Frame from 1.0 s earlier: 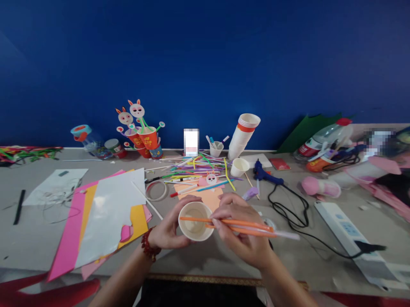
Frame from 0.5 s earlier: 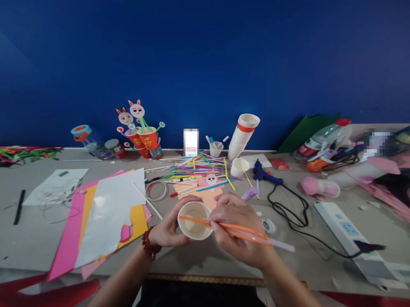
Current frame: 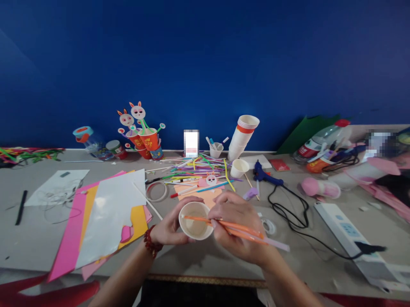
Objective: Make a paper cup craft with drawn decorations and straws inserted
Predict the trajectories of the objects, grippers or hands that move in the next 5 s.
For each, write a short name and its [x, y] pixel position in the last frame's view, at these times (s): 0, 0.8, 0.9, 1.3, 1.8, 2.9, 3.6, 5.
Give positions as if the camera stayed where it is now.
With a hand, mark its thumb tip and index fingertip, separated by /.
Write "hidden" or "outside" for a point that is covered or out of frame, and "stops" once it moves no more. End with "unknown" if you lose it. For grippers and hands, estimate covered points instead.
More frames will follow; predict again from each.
white paper cup with green print: [196, 221] [196, 220] [196, 220] [197, 218] [197, 216] [197, 220] [197, 218] [205, 218]
bunch of orange and lilac straws: [236, 229] [235, 223] [235, 223] [229, 220] [227, 208] [218, 206] [212, 210] [208, 200]
left hand: [192, 245]/[198, 201] [194, 243]/[197, 200] [195, 242]/[197, 199] [197, 242]/[199, 199] [196, 239]/[195, 198] [196, 247]/[198, 201] [196, 242]/[197, 200] [199, 229]/[203, 203]
right hand: [215, 221]/[209, 227] [215, 213]/[209, 216] [215, 213]/[209, 215] [207, 217]/[202, 213] [218, 217]/[214, 213] [213, 214]/[202, 215] [210, 220]/[199, 215] [208, 197]/[207, 201]

